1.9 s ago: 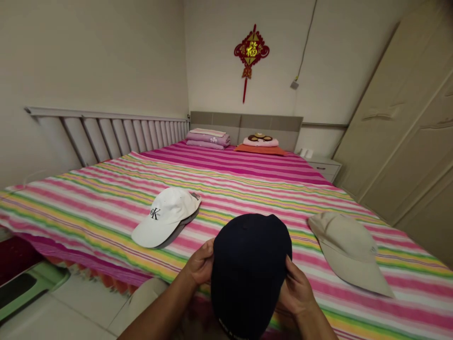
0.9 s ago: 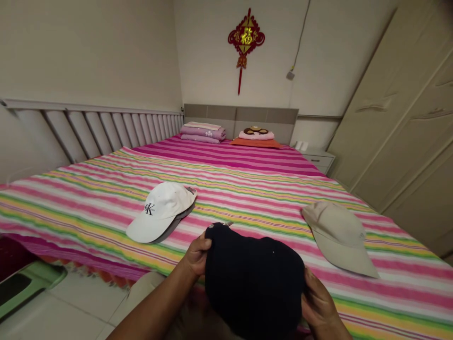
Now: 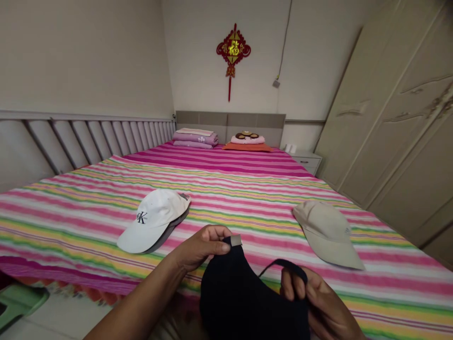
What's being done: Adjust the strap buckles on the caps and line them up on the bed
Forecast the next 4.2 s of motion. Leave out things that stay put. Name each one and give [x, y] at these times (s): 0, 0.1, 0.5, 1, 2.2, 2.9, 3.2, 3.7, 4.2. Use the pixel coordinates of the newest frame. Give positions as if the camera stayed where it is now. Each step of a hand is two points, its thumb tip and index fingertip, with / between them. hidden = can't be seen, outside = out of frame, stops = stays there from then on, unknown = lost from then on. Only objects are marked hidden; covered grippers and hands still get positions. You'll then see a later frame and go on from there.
navy baseball cap: [244, 307] [241, 308] [239, 312] [241, 318] [236, 320] [234, 328] [236, 334] [243, 339] [243, 339]
left hand: [231, 249]/[235, 244] [234, 250]/[235, 246] [251, 259]/[250, 258] [257, 277]/[258, 259] [240, 261]/[241, 250] [239, 271]/[243, 255] [243, 271]/[247, 256] [246, 270]/[249, 257] [247, 272]/[249, 256]
right hand: [308, 288]/[300, 292] [306, 280]/[296, 286] [270, 260]/[265, 269] [258, 258]/[256, 266] [251, 260]/[254, 283] [248, 261]/[249, 273] [252, 263]/[254, 274] [255, 264]/[254, 276] [252, 261]/[256, 270]

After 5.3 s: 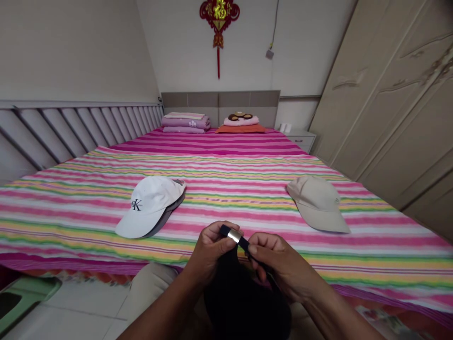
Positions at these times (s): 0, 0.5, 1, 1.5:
left hand: [237, 240]/[236, 230] [233, 237]/[245, 240] [239, 247]/[238, 253] [237, 245]/[237, 250]

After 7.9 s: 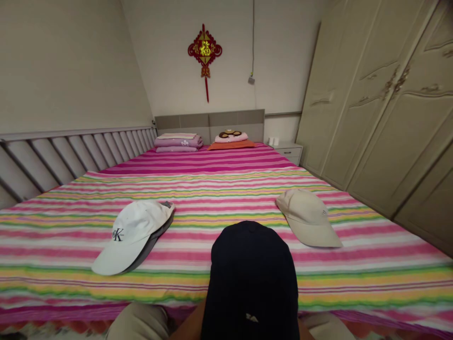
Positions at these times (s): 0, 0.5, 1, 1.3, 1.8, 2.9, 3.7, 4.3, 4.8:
navy baseball cap: hidden [260, 288] [249, 254] [260, 222] [262, 212] [266, 220] stops

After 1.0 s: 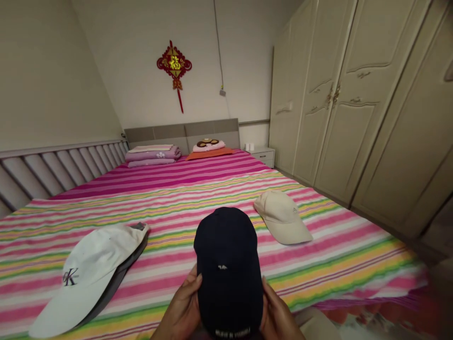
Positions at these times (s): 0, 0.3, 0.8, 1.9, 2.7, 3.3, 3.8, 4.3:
navy baseball cap: [228, 269] [239, 231] [242, 220] [245, 228] stops
white CK baseball cap: [91, 272] [91, 272] [91, 272] [91, 272] [91, 272] [95, 271] [93, 265] [112, 240]
left hand: [206, 277]/[208, 253] [225, 239]/[223, 226] [235, 226]/[233, 220] [237, 245]/[235, 236] [83, 326]/[81, 324] [58, 330]/outside [47, 322]/[38, 329] [114, 293]/[104, 277]
right hand: [263, 273]/[248, 276] [260, 250]/[259, 250] [261, 232]/[258, 233] [273, 244]/[275, 246] [231, 330]/[217, 320] unknown

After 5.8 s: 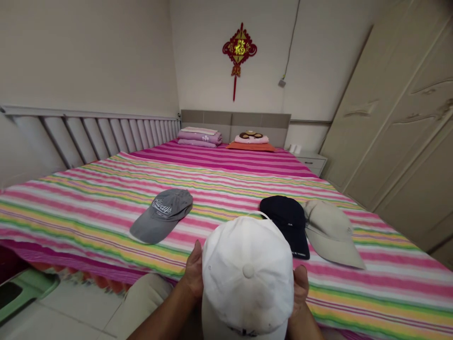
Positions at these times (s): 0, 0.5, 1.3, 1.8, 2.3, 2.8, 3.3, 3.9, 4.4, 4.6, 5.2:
white CK baseball cap: [248, 279] [251, 284] [241, 308] [242, 316] [246, 320] [250, 319] [251, 318] [252, 320] [253, 322] [252, 324] [254, 328]
left hand: [202, 243]/[228, 250] [218, 241]/[224, 234] [232, 256]/[240, 240] [244, 264]/[249, 250] [251, 265]/[253, 253] [247, 272]/[247, 254] [247, 271]/[249, 258] [248, 273]/[253, 262] [247, 275]/[258, 262] [249, 285]/[255, 264] [251, 282]/[257, 266]

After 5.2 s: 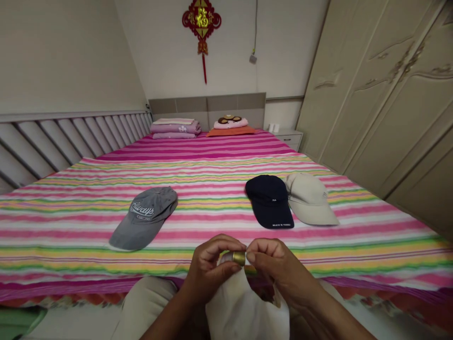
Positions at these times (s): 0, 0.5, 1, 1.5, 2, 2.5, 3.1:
white CK baseball cap: [243, 310] [245, 314] [245, 312] [245, 315] [245, 318] stops
left hand: [238, 266]/[242, 249] [239, 267]/[239, 253] [235, 268]/[236, 253] [236, 267]/[236, 254] [235, 266]/[236, 254] [225, 256]/[235, 250] [232, 258]/[230, 260]

